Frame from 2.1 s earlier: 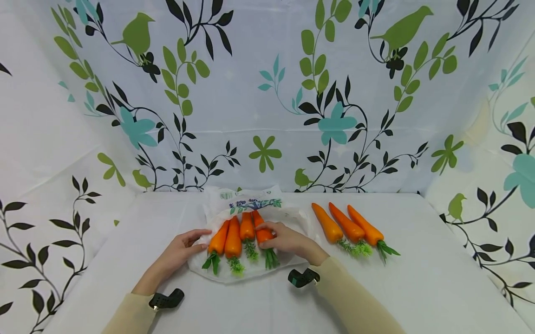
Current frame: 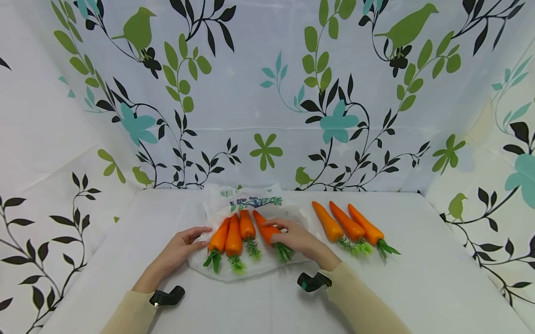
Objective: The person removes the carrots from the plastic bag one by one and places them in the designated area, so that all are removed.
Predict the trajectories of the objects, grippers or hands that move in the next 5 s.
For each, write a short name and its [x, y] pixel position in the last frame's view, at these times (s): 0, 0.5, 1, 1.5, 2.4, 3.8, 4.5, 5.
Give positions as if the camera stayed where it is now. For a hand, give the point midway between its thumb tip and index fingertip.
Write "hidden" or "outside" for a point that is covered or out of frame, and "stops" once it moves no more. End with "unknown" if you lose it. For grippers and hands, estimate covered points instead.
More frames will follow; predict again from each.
orange carrot with dark green stalks: [267, 229] [275, 231] [287, 234] [316, 233] [350, 230] [393, 216] [393, 221] [389, 222]
right hand: [262, 232] [271, 231] [287, 234] [318, 236] [351, 232] [390, 219] [391, 226] [386, 229]

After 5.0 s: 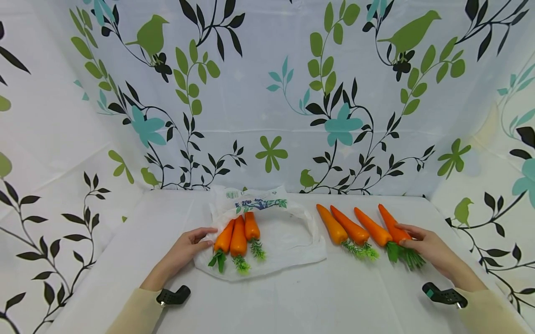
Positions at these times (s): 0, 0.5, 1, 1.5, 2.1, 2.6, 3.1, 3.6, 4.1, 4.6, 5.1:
orange carrot with dark green stalks: [394, 225] [392, 224] [389, 224] [385, 224] stops
right hand: [391, 233] [389, 232] [389, 231] [385, 233] [383, 233] [388, 229] [381, 222] [359, 226] [335, 235] [312, 233] [284, 235]

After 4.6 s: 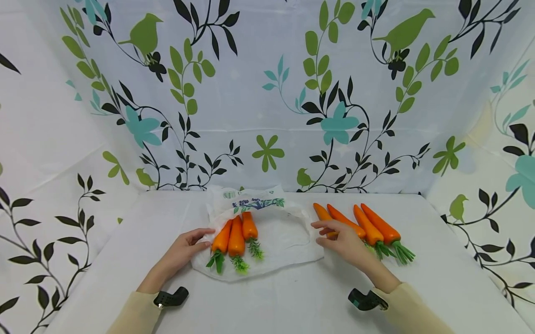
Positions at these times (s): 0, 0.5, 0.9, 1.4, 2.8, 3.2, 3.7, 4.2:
right hand: [310, 232] [281, 235] [267, 233] [253, 231] [247, 231] [246, 235] [250, 235] [253, 232]

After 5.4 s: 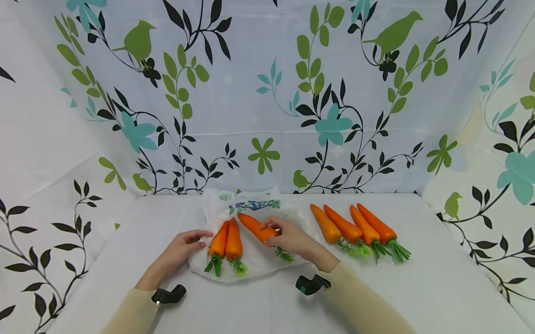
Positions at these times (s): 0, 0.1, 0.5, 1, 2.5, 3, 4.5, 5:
orange carrot with feathery leaves: [259, 229] [261, 230] [269, 227] [284, 222] [345, 213] [368, 211] [392, 222] [390, 222]
right hand: [258, 235] [260, 236] [270, 234] [287, 227] [347, 219] [369, 215] [391, 226] [389, 229]

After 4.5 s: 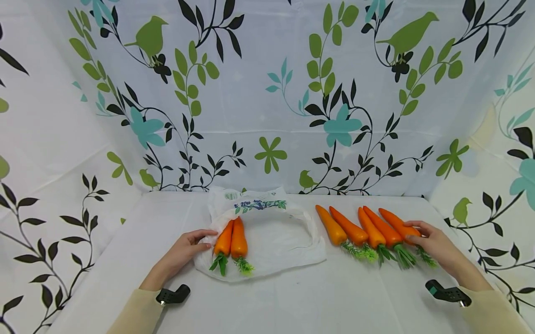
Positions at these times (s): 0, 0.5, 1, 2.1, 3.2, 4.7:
right hand: [398, 230] [396, 233] [396, 234] [403, 225] [352, 227] [274, 238]

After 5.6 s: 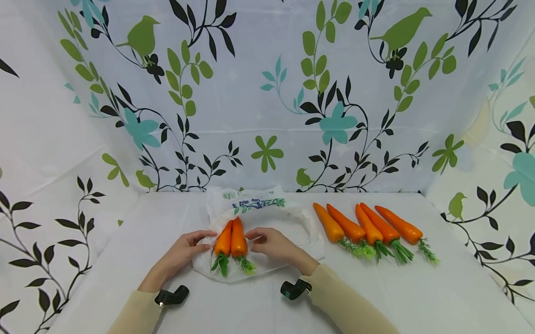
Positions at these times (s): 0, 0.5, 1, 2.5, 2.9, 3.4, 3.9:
orange carrot with light green leaves: [238, 238] [238, 238] [240, 238] [246, 234] [248, 233] [252, 232] [260, 233]
right hand: [243, 242] [235, 245] [231, 244] [239, 238] [242, 237] [247, 237] [257, 238]

